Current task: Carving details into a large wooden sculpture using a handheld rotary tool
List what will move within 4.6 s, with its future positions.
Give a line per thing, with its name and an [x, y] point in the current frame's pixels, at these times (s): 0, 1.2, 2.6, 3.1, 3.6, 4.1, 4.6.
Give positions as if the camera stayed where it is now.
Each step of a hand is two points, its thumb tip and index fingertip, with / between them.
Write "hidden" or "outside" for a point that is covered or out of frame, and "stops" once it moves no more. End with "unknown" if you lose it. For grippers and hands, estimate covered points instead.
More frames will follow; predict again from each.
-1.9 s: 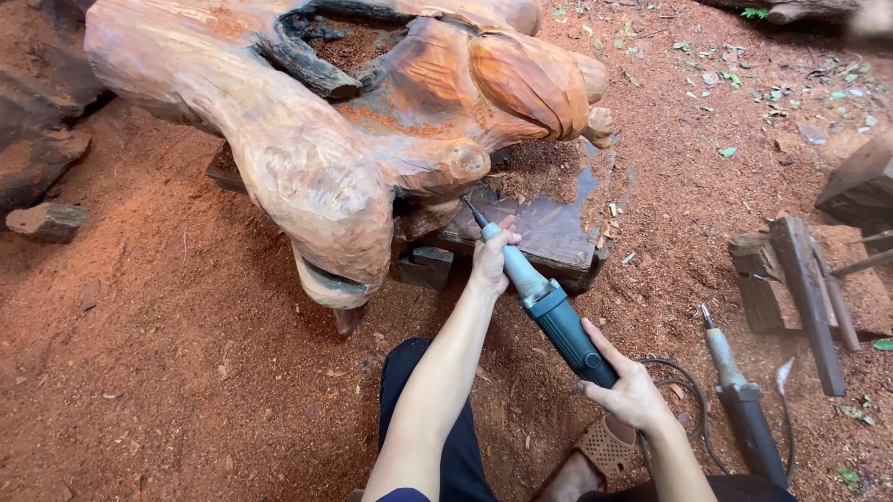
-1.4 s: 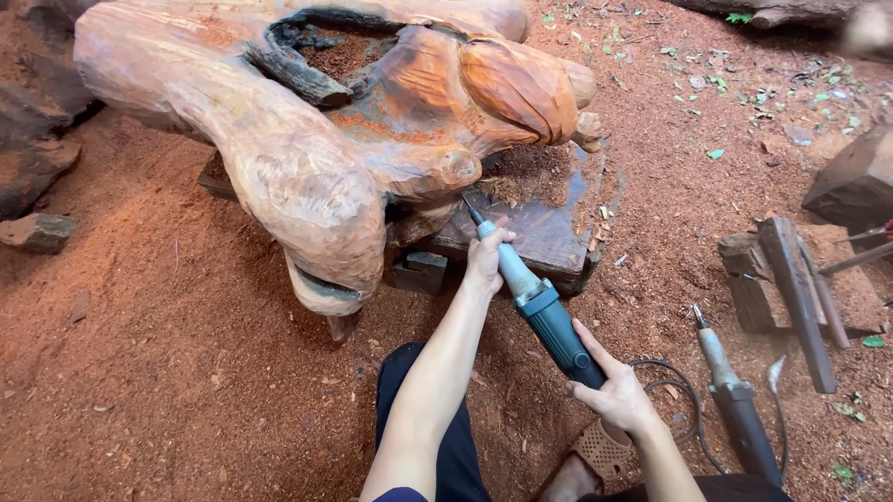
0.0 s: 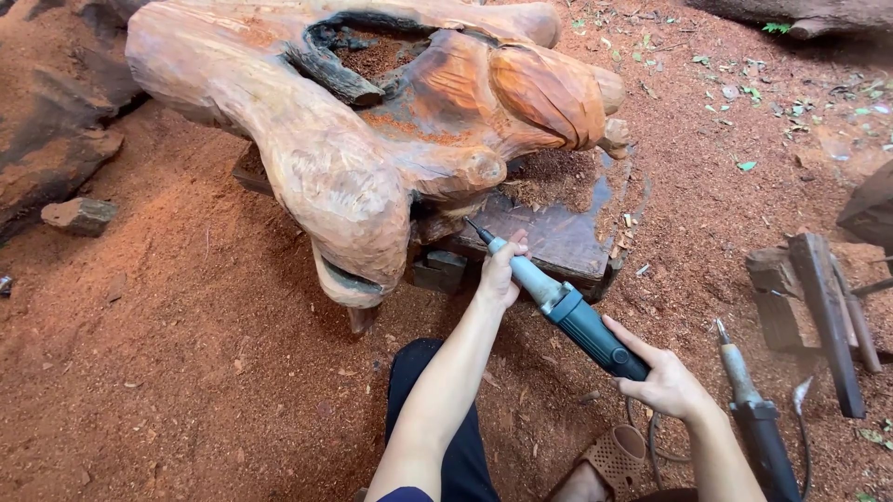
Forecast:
right hand: [622, 385]/[603, 319] [618, 392]/[603, 324] [603, 390]/[592, 322] [609, 387]/[599, 319] [606, 385]/[598, 316] [615, 387]/[605, 319] [609, 391]/[603, 324]

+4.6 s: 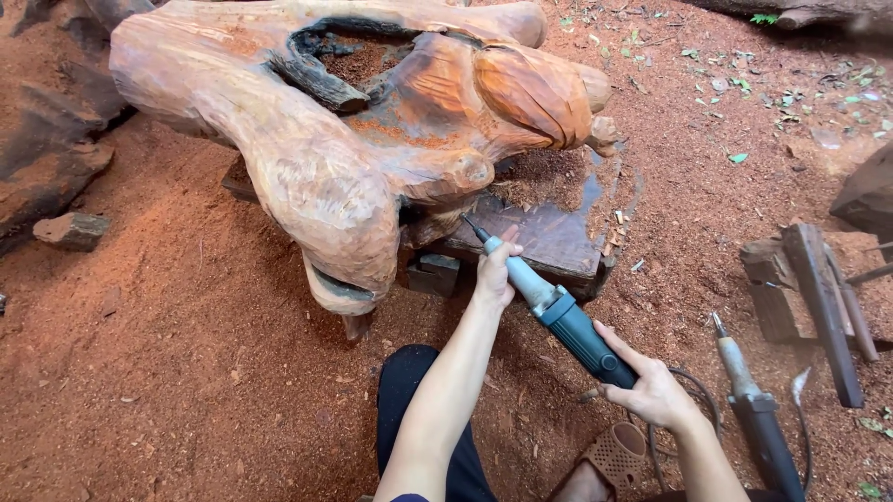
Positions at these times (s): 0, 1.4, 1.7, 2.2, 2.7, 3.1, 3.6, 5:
teal and silver rotary grinder: [554, 305] [555, 306] [556, 303] [550, 350] [542, 349] [564, 417] [542, 390] [601, 266]
left hand: [519, 250]/[517, 228] [523, 251]/[521, 226] [529, 243]/[524, 225] [563, 269]/[559, 267] [550, 269]/[552, 267] [609, 349]/[618, 350] [577, 313]/[575, 309] [617, 194]/[603, 186]
right hand: [605, 392]/[597, 324] [606, 397]/[597, 327] [597, 395]/[597, 327] [564, 467]/[584, 384] [589, 415]/[556, 457] [563, 484]/[538, 431] [536, 501]/[539, 481] [596, 354]/[633, 303]

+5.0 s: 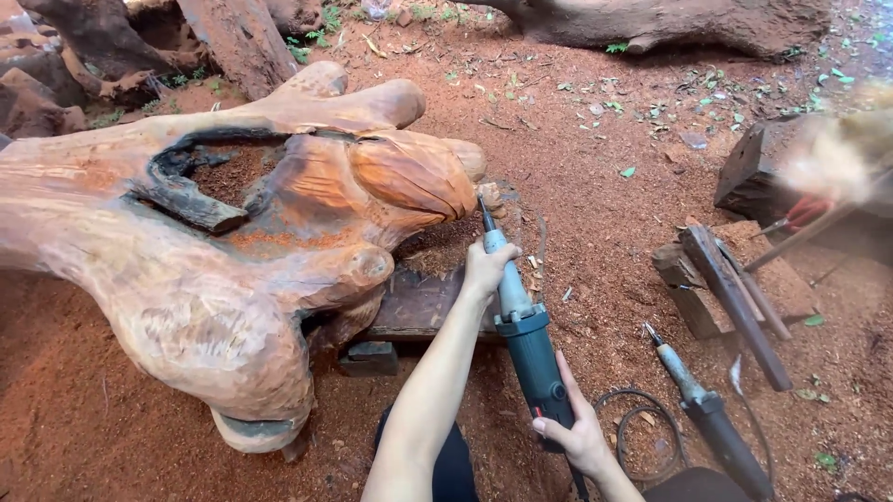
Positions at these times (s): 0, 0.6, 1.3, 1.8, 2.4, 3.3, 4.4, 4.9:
teal and silver rotary grinder: [522, 323] [522, 324] [522, 327] [528, 328] [525, 328] [527, 330] [535, 330] [538, 332]
left hand: [519, 249]/[506, 243] [518, 253]/[508, 250] [519, 252]/[507, 232] [530, 253]/[518, 242] [519, 256]/[508, 235] [521, 260]/[511, 235] [525, 262]/[517, 235] [531, 262]/[520, 235]

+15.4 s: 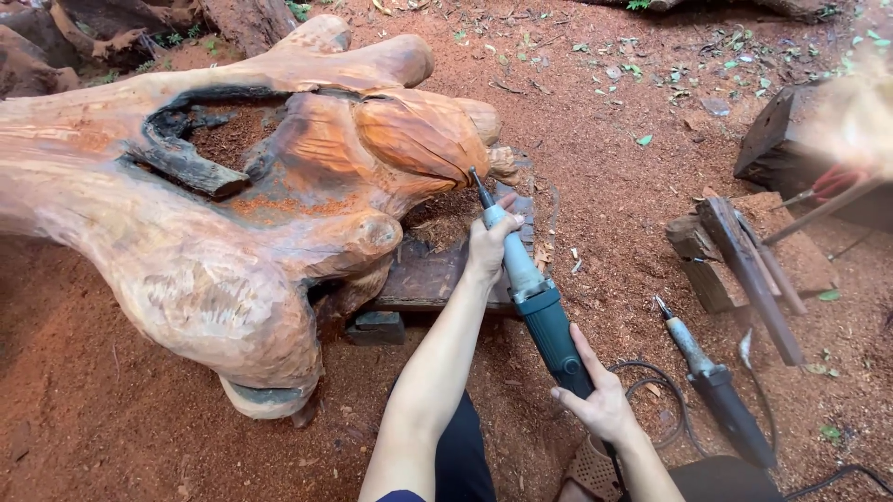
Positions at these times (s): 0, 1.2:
teal and silver rotary grinder: [537, 298] [566, 371]
left hand: [522, 221]/[518, 198] [586, 287]/[578, 283]
right hand: [555, 391]/[574, 326] [614, 440]/[550, 452]

